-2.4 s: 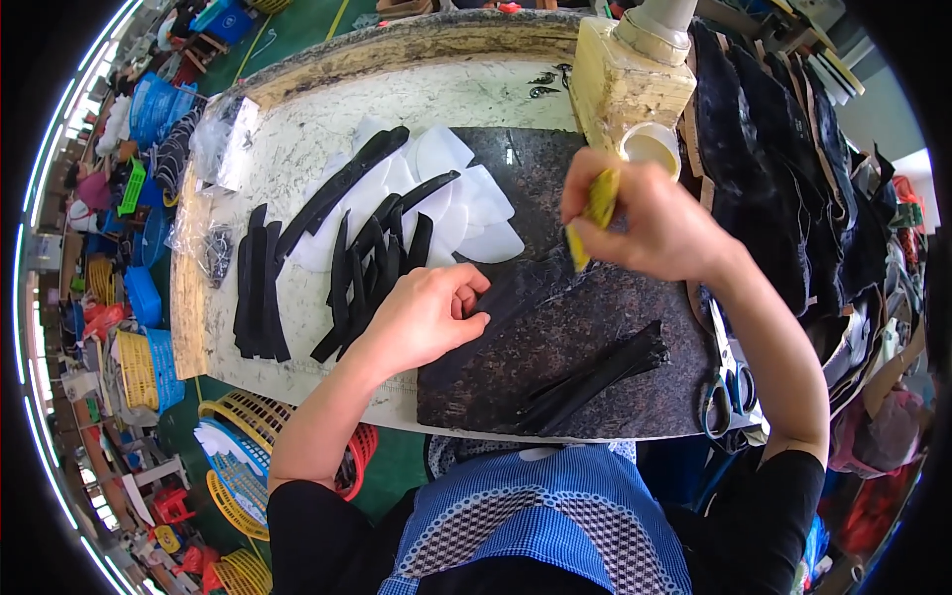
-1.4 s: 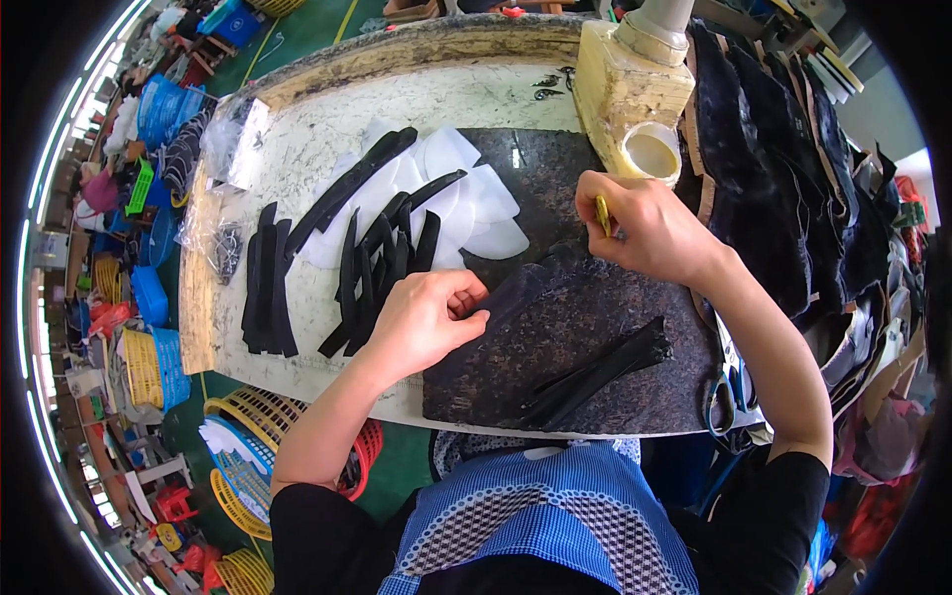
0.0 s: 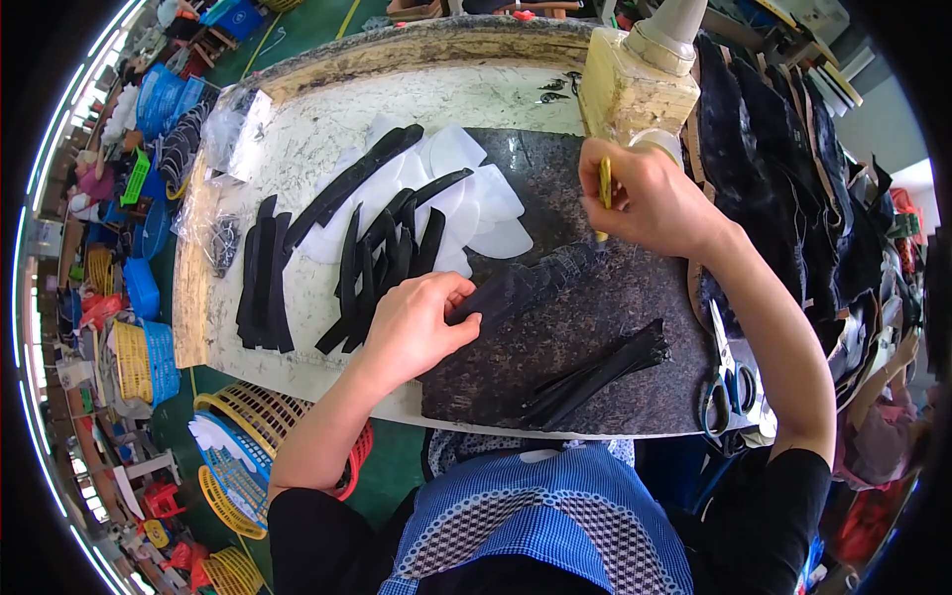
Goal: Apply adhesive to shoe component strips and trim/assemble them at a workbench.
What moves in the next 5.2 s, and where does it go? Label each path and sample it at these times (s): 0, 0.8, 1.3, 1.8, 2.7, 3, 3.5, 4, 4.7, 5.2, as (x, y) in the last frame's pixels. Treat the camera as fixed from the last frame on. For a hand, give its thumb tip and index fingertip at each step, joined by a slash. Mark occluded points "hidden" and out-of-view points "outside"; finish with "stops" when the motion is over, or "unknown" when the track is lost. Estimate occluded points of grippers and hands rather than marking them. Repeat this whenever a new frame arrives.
yellow glue brush: (605, 190) (767, 215) (711, 151) (685, 149) stops
stack of black strips: (510, 292) (459, 278) (289, 242) stops
stack of black strips: (265, 280) (265, 280) (265, 280) (270, 286) (273, 293) (274, 293) (271, 291) (251, 289) (274, 292) (288, 270)
left hand: (477, 319)/(466, 300) (458, 291)/(449, 266) (275, 229)/(267, 222) (293, 265)/(273, 253) (286, 270)/(277, 266) (261, 267)/(253, 273) (175, 307)/(174, 311) (224, 322)/(256, 351) (238, 283)/(256, 275) (292, 275)/(247, 259)
right hand: (592, 209)/(596, 191) (776, 198)/(779, 199) (734, 123)/(723, 125) (695, 163)/(681, 150) (301, 300)/(287, 265) (304, 299)/(289, 263) (303, 287)/(290, 269) (234, 272)/(250, 283) (286, 350)/(266, 321) (316, 235)/(327, 225)

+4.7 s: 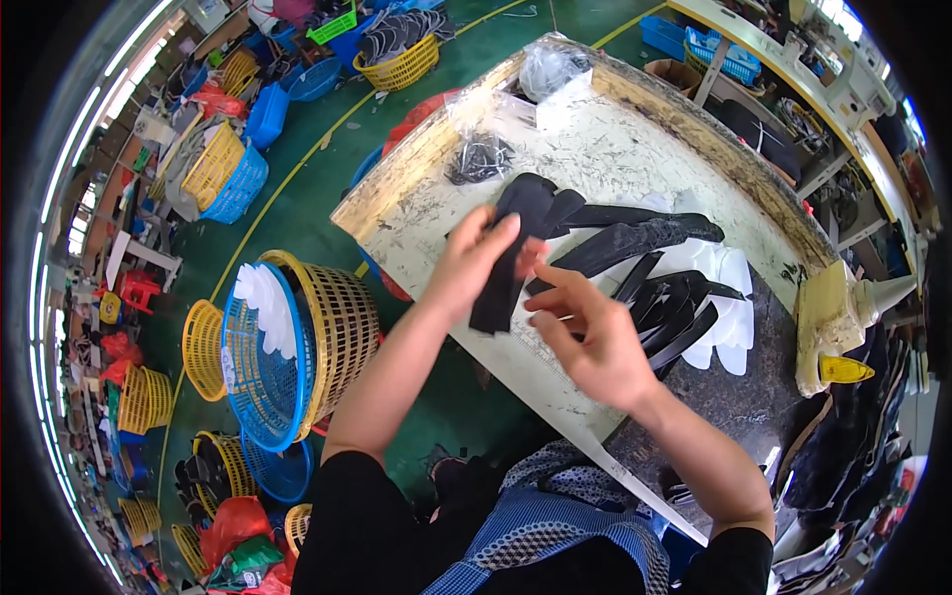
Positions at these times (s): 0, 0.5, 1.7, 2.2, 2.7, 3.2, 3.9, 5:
stack of black strips: (510, 245) (500, 229) (663, 511) (639, 551) (613, 525) (625, 532) (633, 521) (644, 542)
left hand: (515, 216)/(525, 221) (520, 241)/(480, 189) (685, 536)/(701, 529) (635, 587)/(645, 576) (617, 571)/(627, 554) (633, 573)/(662, 548) (635, 566)/(661, 524) (643, 578)/(638, 567)
right hand: (545, 322)/(539, 279) (586, 235)/(595, 233) (776, 483)/(730, 464) (711, 576)/(717, 540) (723, 583)/(716, 543) (688, 580)/(705, 545) (647, 553)/(671, 547) (663, 575)/(701, 542)

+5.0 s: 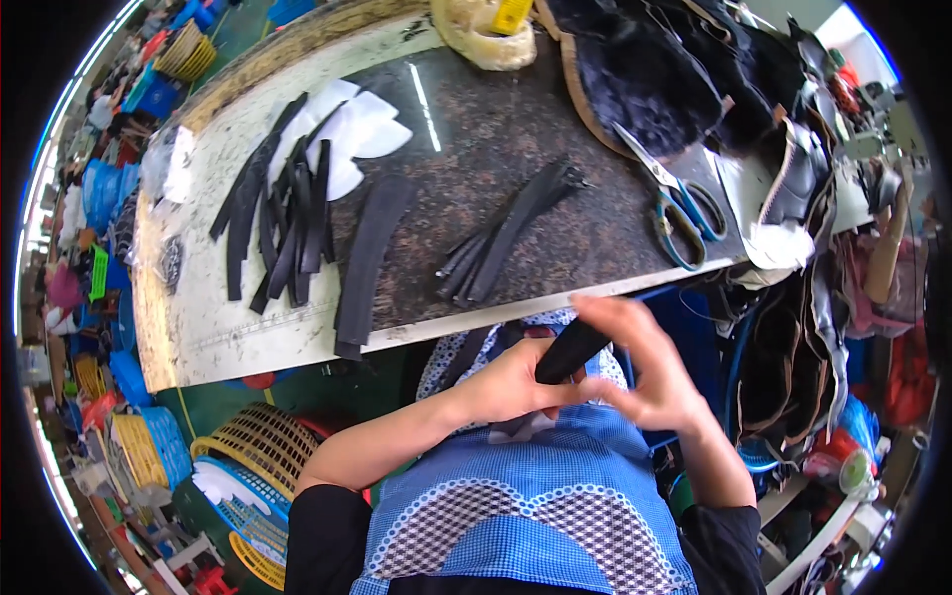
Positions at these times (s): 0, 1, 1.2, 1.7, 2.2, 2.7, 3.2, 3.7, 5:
blue-handled scissors: (671, 195) (671, 195) (671, 195) (671, 195) (671, 195) (679, 200) (610, 367) (633, 396) (685, 212)
stack of black strips: (565, 356) (567, 356) (566, 360) (562, 358) (567, 352) (531, 326) (573, 345) (613, 368) (307, 232)
left hand: (593, 394)/(578, 386) (590, 377)/(577, 360) (593, 380)/(581, 366) (582, 384)/(564, 384) (571, 366)/(571, 343) (535, 296)/(559, 309) (578, 317)/(599, 319) (634, 353)/(632, 357) (342, 191)/(335, 186)
right hand: (594, 374)/(593, 298) (593, 365)/(597, 335) (593, 361)/(603, 351) (561, 392)/(576, 296) (576, 357)/(592, 302) (694, 243)/(700, 219) (578, 415)/(612, 364) (605, 415)/(633, 400) (714, 215)/(724, 196)

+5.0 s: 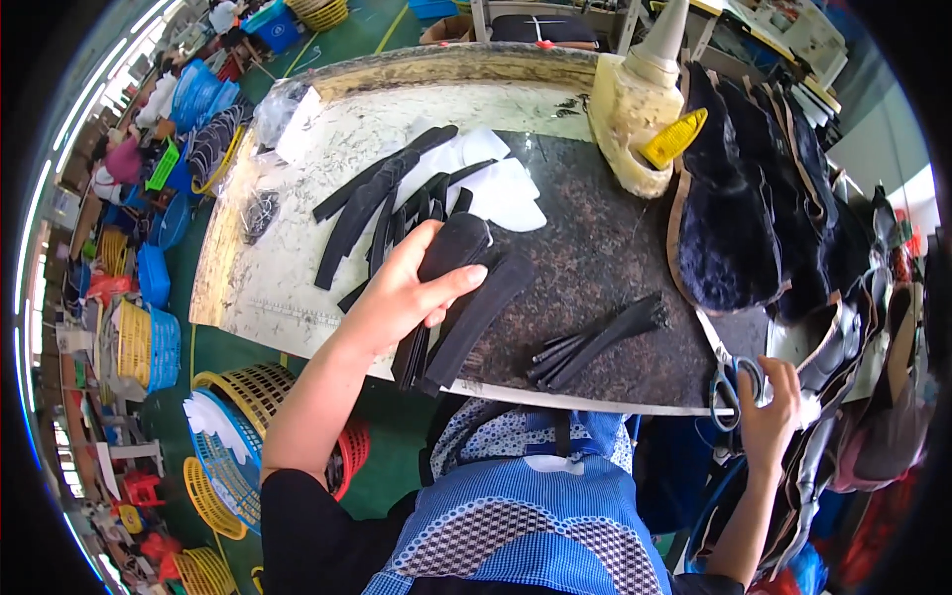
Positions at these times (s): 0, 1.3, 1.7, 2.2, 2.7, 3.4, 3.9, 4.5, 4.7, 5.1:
yellow glue brush: (672, 138) (702, 137) (675, 147) (648, 171) stops
stack of black strips: (439, 283) (523, 210) (528, 212) (530, 209) (522, 209) (527, 210) (521, 219) stops
left hand: (487, 267)/(474, 251) (523, 221)/(516, 206) (519, 224)/(516, 211) (515, 218)/(514, 214) (509, 228)/(501, 220) (514, 225)/(515, 211) (509, 234)/(506, 215) (508, 228)/(509, 207) stops
right hand: (748, 374)/(762, 361) (724, 114)/(712, 113) (683, 132)/(675, 124) (555, 256)/(556, 217) (574, 225)/(573, 201) (568, 205)/(573, 195) (559, 202)/(567, 191) (574, 202)/(576, 189) (573, 204)/(572, 187) (570, 202)/(579, 201)

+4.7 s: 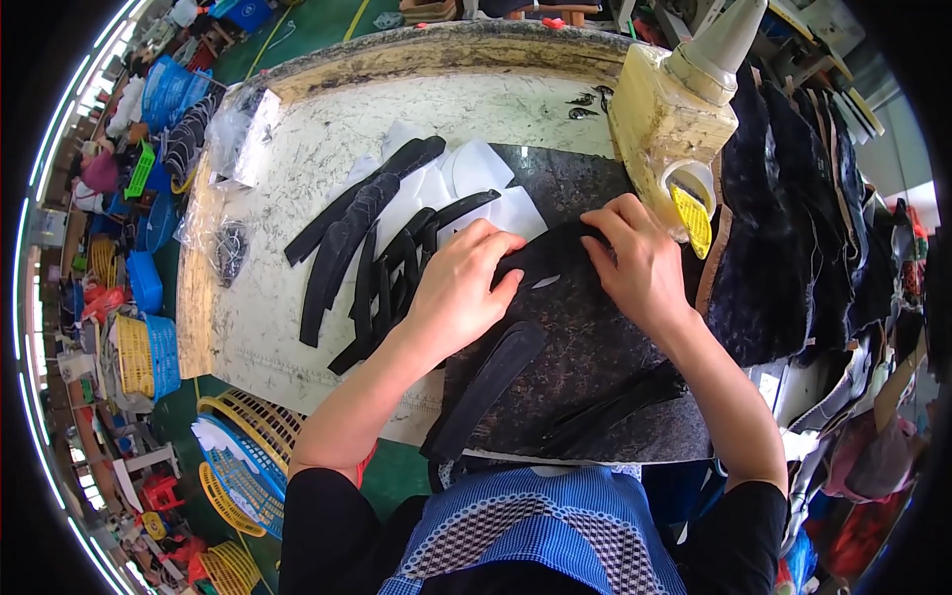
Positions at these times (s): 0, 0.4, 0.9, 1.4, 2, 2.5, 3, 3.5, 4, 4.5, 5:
yellow glue brush: (692, 219) (692, 219) (692, 219) (684, 212) (642, 202) (564, 206) (600, 192) (641, 168) (604, 205) (585, 227) (628, 164)
left hand: (516, 273)/(519, 245) (514, 276)/(521, 246) (502, 282)/(512, 267) (504, 282)/(514, 270) (510, 283)/(512, 279) (511, 282)/(514, 266) (507, 280)/(502, 258) (509, 279)/(513, 258) (504, 288)/(521, 269) (508, 286)/(514, 264) (513, 287)/(513, 270)
right hand: (594, 241)/(594, 220) (591, 240)/(601, 236) (600, 271)/(627, 268) (674, 252)/(683, 212) (642, 179)/(645, 178) (563, 207)/(555, 195) (596, 198)/(593, 183) (636, 169)/(638, 156) (614, 219)/(617, 213) (603, 231)/(610, 230) (609, 189)/(611, 170)

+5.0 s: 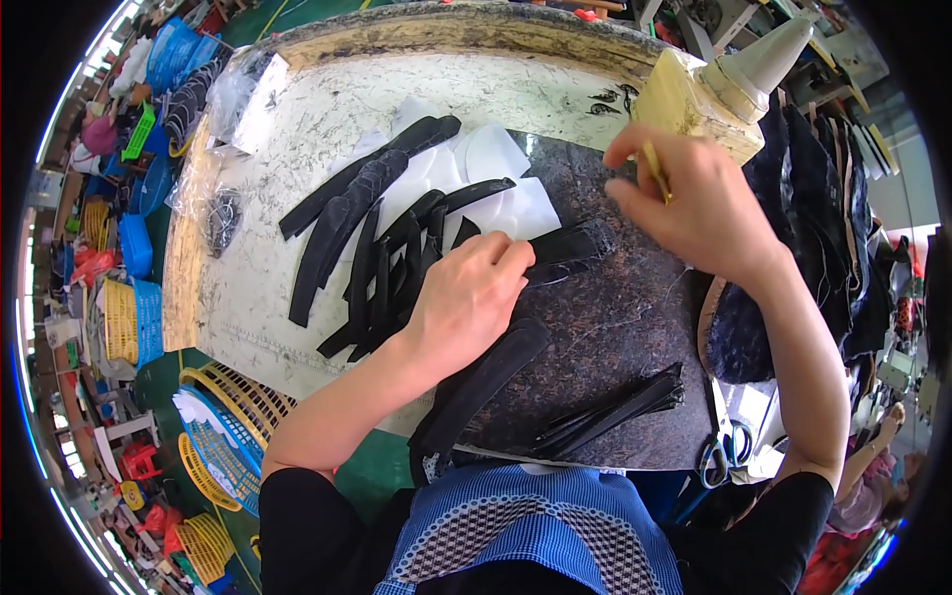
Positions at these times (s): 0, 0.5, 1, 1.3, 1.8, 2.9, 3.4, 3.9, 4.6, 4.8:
yellow glue brush: (653, 170) (614, 191) (720, 208) (784, 247) (772, 194) (735, 209) stops
stack of black strips: (544, 256) (518, 263) (530, 266) (535, 282) (290, 188) (285, 205) stops
stack of black strips: (479, 384) (479, 384) (479, 384) (479, 384) (479, 384) (492, 368) (489, 359) (547, 505) (613, 508) (601, 500)
left hand: (521, 281)/(523, 264) (499, 280)/(499, 252) (505, 276)/(506, 253) (515, 290)/(511, 265) (291, 189)/(271, 162) (483, 400)/(473, 372) (482, 381)/(472, 352) (552, 529)/(577, 474) (619, 536)/(615, 527) (622, 534)/(613, 525)
right hand: (634, 192)/(637, 173) (614, 203)/(615, 185) (714, 203)/(719, 193) (795, 234)/(802, 232) (802, 173)/(786, 170) (545, 357)/(539, 339) (581, 343)/(581, 306) (556, 525)/(545, 504) (690, 529)/(666, 481) (700, 525)/(675, 470)

